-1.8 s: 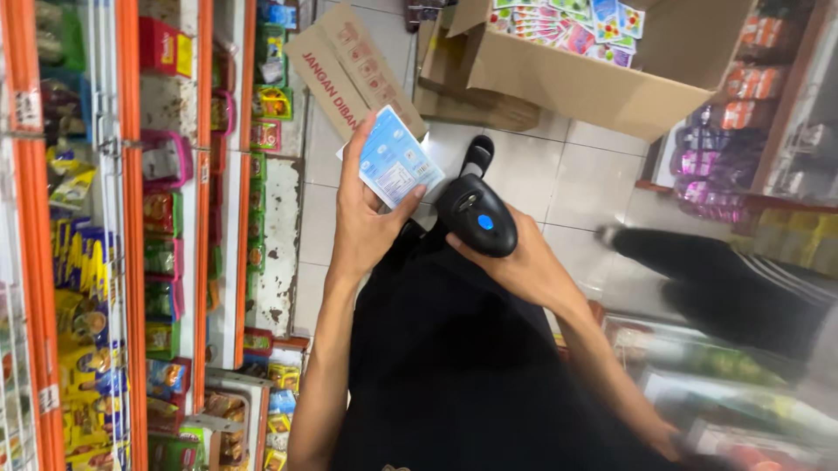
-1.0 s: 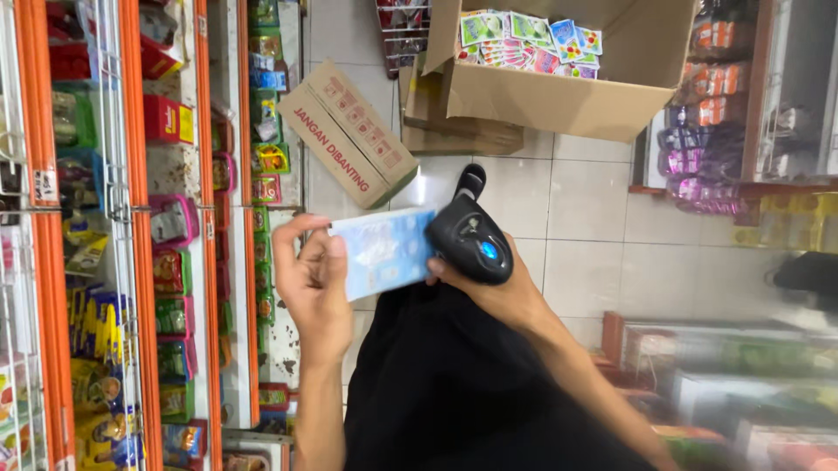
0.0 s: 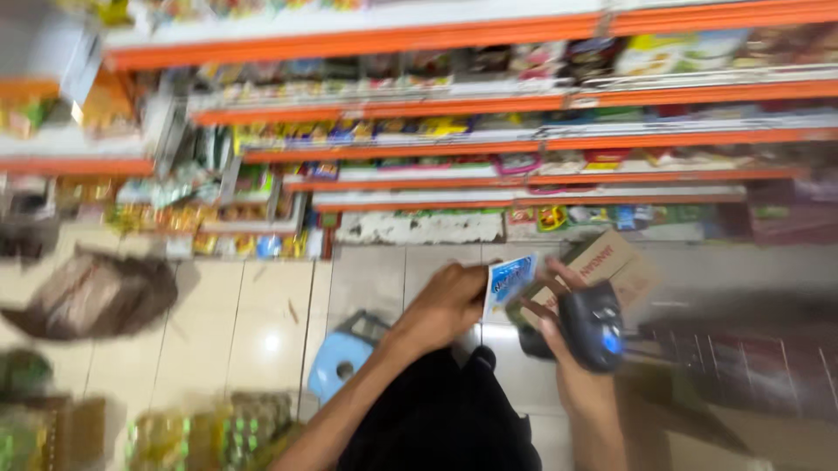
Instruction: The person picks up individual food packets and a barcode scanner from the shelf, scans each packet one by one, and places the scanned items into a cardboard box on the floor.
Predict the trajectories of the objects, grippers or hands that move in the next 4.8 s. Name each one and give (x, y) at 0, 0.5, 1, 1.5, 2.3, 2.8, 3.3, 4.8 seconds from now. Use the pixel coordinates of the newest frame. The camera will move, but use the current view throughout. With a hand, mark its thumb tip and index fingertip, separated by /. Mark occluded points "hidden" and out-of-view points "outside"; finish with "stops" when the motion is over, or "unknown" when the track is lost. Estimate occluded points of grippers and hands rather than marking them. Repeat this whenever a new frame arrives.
black barcode scanner: (592, 326) (437, 215) (346, 92) (339, 94) (384, 177) (436, 374) (542, 454) outside
blue jelly powder packet: (509, 285) (356, 220) (261, 65) (279, 51) hidden hidden hidden hidden
left hand: (499, 294)/(510, 270) (309, 219)/(304, 197) (248, 81)/(242, 60) (273, 58)/(259, 35) (335, 142)/(327, 123) (425, 334)/(440, 331) (545, 416)/(530, 431) outside
right hand: (538, 321)/(561, 271) (382, 225)/(402, 211) (305, 92)/(325, 72) (308, 85)/(311, 76) (354, 160)/(371, 157) (429, 344)/(429, 347) (543, 430)/(532, 426) outside

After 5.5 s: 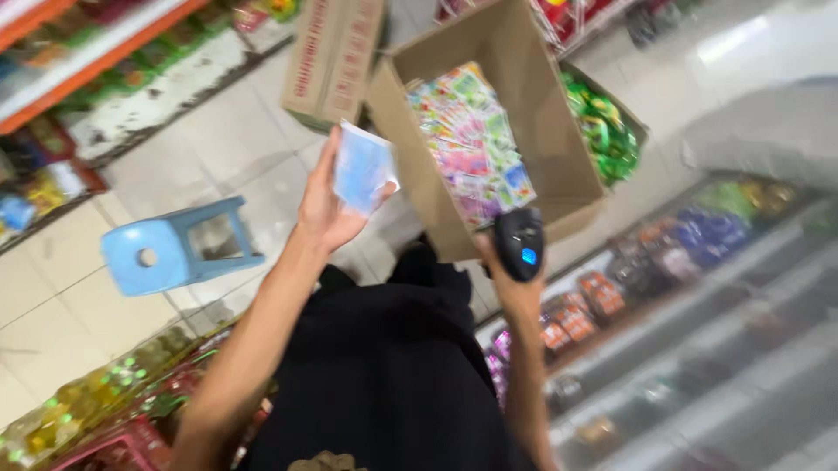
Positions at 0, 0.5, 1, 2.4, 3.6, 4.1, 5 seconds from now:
black barcode scanner: (519, 243) (346, 284) (266, 269) (194, 201) outside outside outside
blue jelly powder packet: (363, 169) (232, 184) (163, 192) (131, 187) outside outside hidden
left hand: (403, 170)/(392, 170) (231, 185)/(240, 194) (178, 194)/(181, 205) (50, 210)/(43, 191) outside outside outside
right hand: (484, 244)/(499, 239) (304, 294)/(326, 288) (234, 296)/(264, 279) (169, 235)/(140, 189) outside outside outside

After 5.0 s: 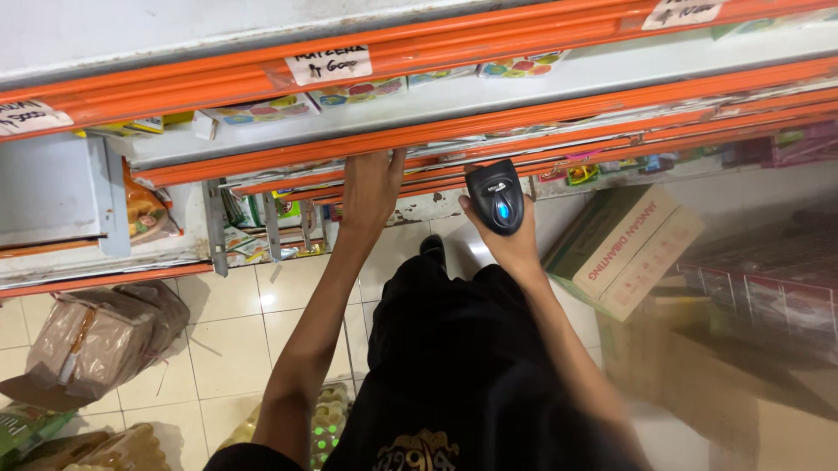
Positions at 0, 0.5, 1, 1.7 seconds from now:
black barcode scanner: (496, 196) (508, 207) (412, 408) outside
left hand: (403, 147)/(394, 142) (414, 154)/(398, 143) (618, 304)/(626, 302) outside
right hand: (461, 203)/(472, 199) (471, 215)/(477, 206) (446, 465)/(392, 404) outside

